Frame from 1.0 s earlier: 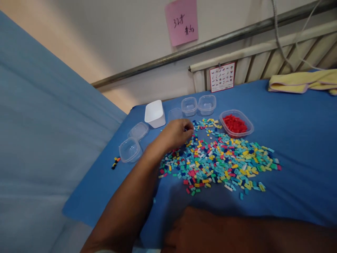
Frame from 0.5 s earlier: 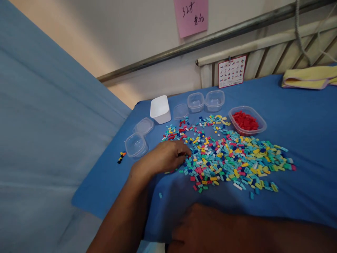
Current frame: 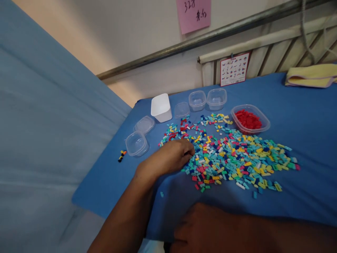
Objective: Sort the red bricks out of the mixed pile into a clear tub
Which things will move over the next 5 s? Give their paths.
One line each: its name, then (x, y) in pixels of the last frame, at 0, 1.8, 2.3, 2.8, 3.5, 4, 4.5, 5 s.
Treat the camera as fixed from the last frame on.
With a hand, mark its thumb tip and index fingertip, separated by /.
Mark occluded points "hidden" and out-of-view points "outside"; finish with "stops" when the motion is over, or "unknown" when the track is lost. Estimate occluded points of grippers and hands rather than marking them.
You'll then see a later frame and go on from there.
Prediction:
left hand: (190, 156)/(193, 159) (232, 124)/(229, 130) (259, 117)/(263, 122) (192, 112)/(193, 113) (179, 147)/(181, 146) (178, 147)/(181, 148) (181, 145)/(182, 148) (177, 146)/(185, 145)
right hand: outside outside/(163, 247) unknown

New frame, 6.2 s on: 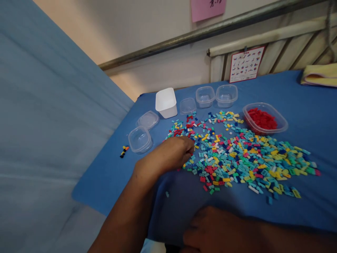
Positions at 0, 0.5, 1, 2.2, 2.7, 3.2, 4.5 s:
small bunch of red bricks: (189, 151) (187, 144) (193, 149) (249, 113) hidden hidden hidden
left hand: (188, 154)/(190, 157) (194, 139)/(189, 136) (198, 151)/(198, 152) (255, 123)/(257, 122) (253, 102)/(257, 103) (189, 139)/(194, 139) (179, 140)/(179, 143)

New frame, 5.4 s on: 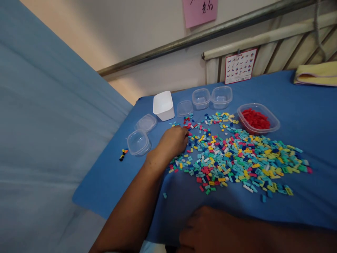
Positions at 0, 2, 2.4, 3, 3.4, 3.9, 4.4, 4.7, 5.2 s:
left hand: (186, 137)/(187, 138) (249, 101)/(257, 98) (184, 121)/(186, 122) (171, 145)/(173, 147) (173, 130)/(175, 132) (175, 138)/(177, 138) (173, 139)/(177, 138) (174, 139)/(180, 138) (177, 138)/(180, 140)

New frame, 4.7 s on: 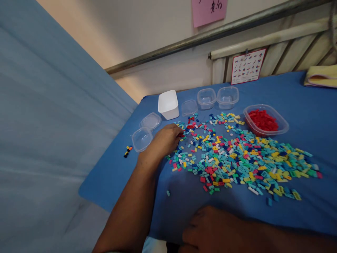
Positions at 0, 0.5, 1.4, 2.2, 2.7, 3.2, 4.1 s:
left hand: (178, 137)/(184, 137) (181, 137)/(184, 139) (199, 128)/(195, 126) (253, 110)/(260, 111) (167, 138)/(171, 138) (166, 147)/(167, 147) (172, 139)/(176, 142)

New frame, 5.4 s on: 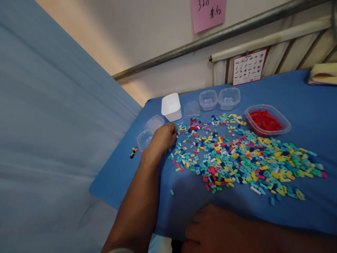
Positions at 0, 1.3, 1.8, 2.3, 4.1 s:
red brick: hidden (236, 128) (275, 116) hidden hidden
left hand: (173, 134)/(177, 134) (234, 131)/(236, 131) (271, 116)/(280, 116) (190, 116)/(192, 116) (193, 126)/(195, 125)

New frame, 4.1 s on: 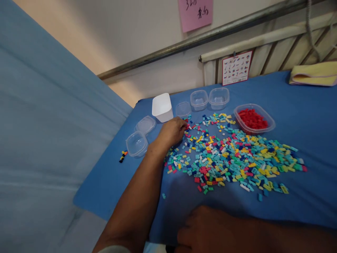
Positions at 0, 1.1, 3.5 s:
left hand: (184, 127)/(187, 127) (181, 130)/(185, 131) (183, 134)/(186, 135)

